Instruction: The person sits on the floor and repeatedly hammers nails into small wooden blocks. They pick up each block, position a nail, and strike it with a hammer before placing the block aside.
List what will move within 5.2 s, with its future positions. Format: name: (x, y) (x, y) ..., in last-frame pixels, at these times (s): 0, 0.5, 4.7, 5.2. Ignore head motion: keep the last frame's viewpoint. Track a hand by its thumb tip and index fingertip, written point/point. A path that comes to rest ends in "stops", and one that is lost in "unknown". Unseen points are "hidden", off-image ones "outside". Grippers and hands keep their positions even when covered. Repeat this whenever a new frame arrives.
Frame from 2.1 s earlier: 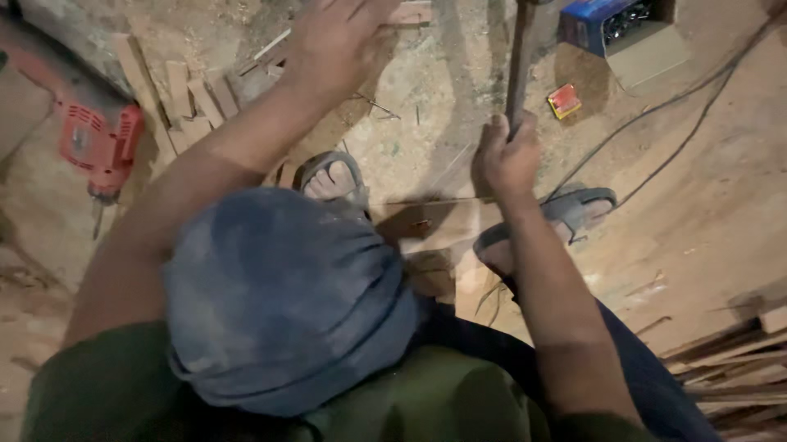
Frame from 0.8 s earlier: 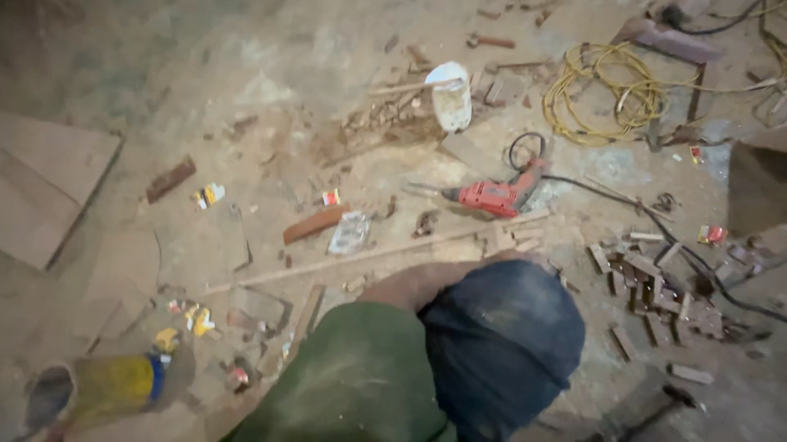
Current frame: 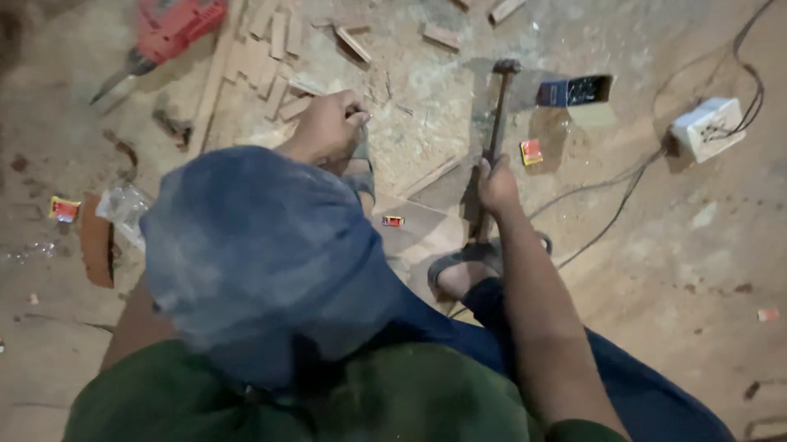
hammer: (497, 135) (496, 120) (470, 114) (497, 116)
small wooden block: (440, 37) (440, 37) (410, 52) (391, 44)
left hand: (367, 116)/(364, 111) (340, 112)/(349, 100) (395, 63)/(389, 55) (375, 51)/(373, 22)
right hand: (484, 161)/(497, 160) (484, 151)/(499, 148) (457, 150)/(468, 144) (483, 160)/(498, 161)

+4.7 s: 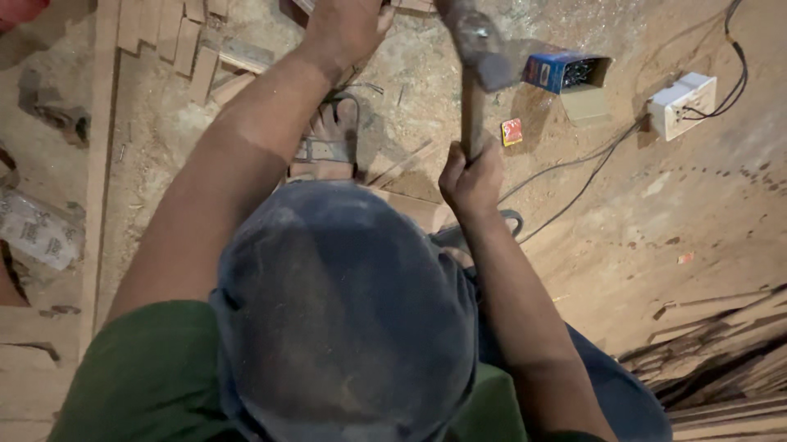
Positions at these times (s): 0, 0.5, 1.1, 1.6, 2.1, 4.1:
hammer: (475, 98) (492, 94) (496, 107) (495, 100) (489, 92) (458, 85)
small wooden block: (414, 5) outside outside outside outside hidden
small wooden block: (298, 10) (298, 10) (298, 10) (412, 34) (400, 5) hidden
left hand: (389, 11)/outside outside outside (385, 31)/(390, 18) (374, 94)/(382, 87) (390, 19)/(392, 13)
right hand: (455, 137)/(467, 131) (471, 141)/(484, 143) (476, 140)/(484, 147) (474, 136)/(482, 144) (466, 134)/(474, 138) (452, 130)/(463, 129)

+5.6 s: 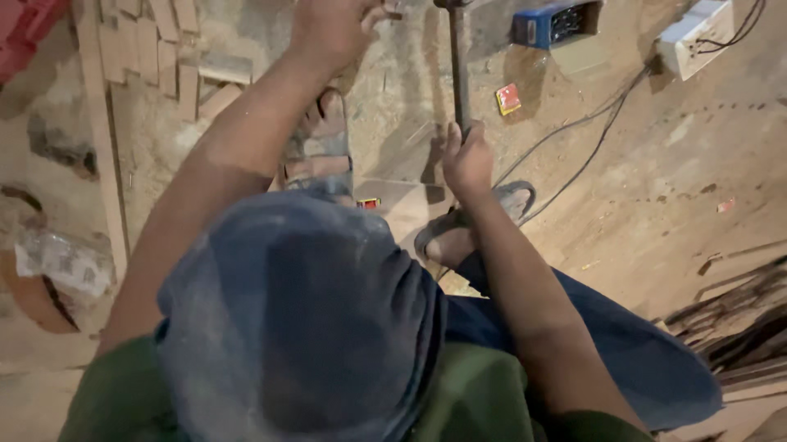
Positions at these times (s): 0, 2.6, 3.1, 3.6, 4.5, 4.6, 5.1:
hammer: (460, 76) (440, 76) (431, 81) (417, 78) (487, 69) (489, 70) (481, 89)
small wooden block: hidden hidden (370, 16) (369, 23) outside stops
small wooden block: hidden hidden hidden hidden (264, 46) (272, 45) outside
right hand: (453, 127)/(464, 126) (433, 128)/(449, 120) (432, 139)/(445, 131) (424, 130)/(439, 128) (472, 110)/(481, 114) (472, 111)/(481, 114) (469, 127)/(481, 128)

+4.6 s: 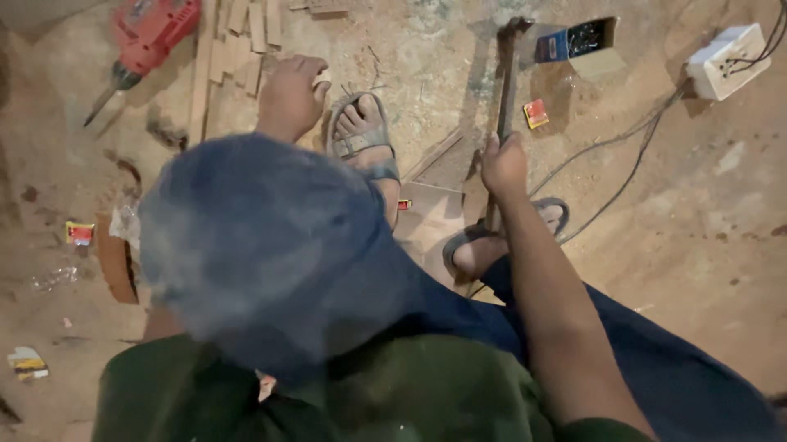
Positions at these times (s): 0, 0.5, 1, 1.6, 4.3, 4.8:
hammer: (507, 101) (501, 118) (501, 116) (499, 112) (455, 83) (435, 79)
small wooden block: (320, 79) (319, 21) (390, 22) hidden hidden hidden
left hand: (329, 88)/(325, 70) (316, 28)/(310, 9) (403, 72)/(409, 50) (396, 55)/(400, 48) (387, 37)/(381, 31) unknown
right hand: (492, 136)/(501, 140) (490, 152)/(503, 154) (489, 151)/(498, 149) (486, 151)/(497, 152) (451, 136)/(464, 128) (443, 129)/(455, 128)

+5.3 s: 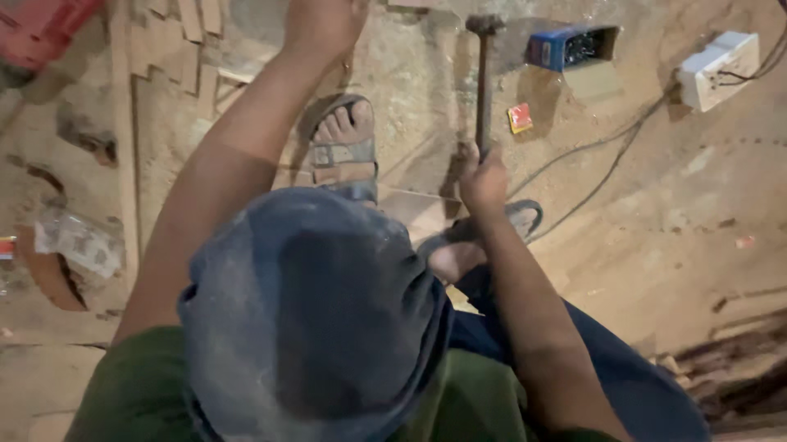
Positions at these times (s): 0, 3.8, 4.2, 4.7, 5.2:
hammer: (484, 98) (484, 134) (490, 100) (511, 111) (509, 113)
small wooden block: (412, 4) hidden (406, 12) outside outside
right hand: (474, 148)/(483, 150) (457, 160)/(462, 149) (475, 154)/(489, 151) (491, 153)/(505, 154) (492, 152)/(509, 150)

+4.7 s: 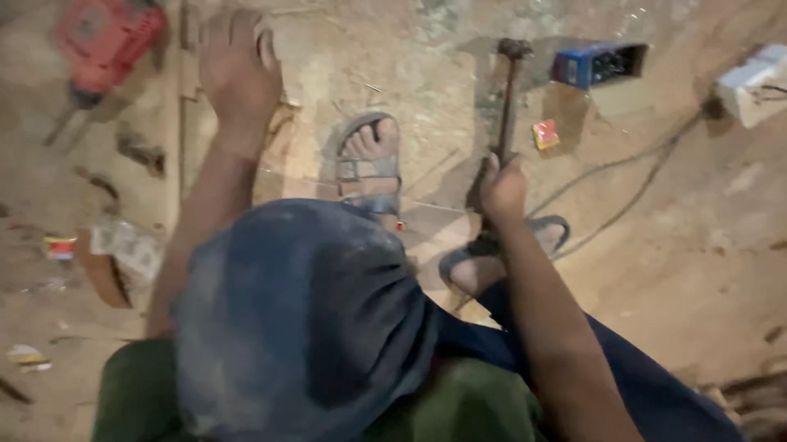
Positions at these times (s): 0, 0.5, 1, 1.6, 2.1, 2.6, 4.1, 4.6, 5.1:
hammer: (507, 117) (505, 119) (500, 122) (492, 112) (495, 116) (495, 115) (472, 96) (446, 101) (443, 101)
small wooden block: (348, 5) outside outside hidden hidden hidden hidden hidden hidden
small wooden block: hidden hidden (257, 63) (313, 60) (387, 44) (387, 44) hidden hidden hidden
left hand: (261, 44)/(245, 17) (252, 46)/(195, 3) (263, 76)/(245, 50) (333, 66)/(312, 57) (363, 102)/(364, 97) (345, 100)/(345, 96) unknown
right hand: (490, 158)/(505, 159) (491, 157)/(509, 155) (485, 159)/(498, 158) (482, 158)/(495, 157) (481, 157)/(494, 158) (482, 157)/(497, 157) (468, 149)/(485, 141) (452, 150)/(467, 143) (453, 152)/(468, 150)

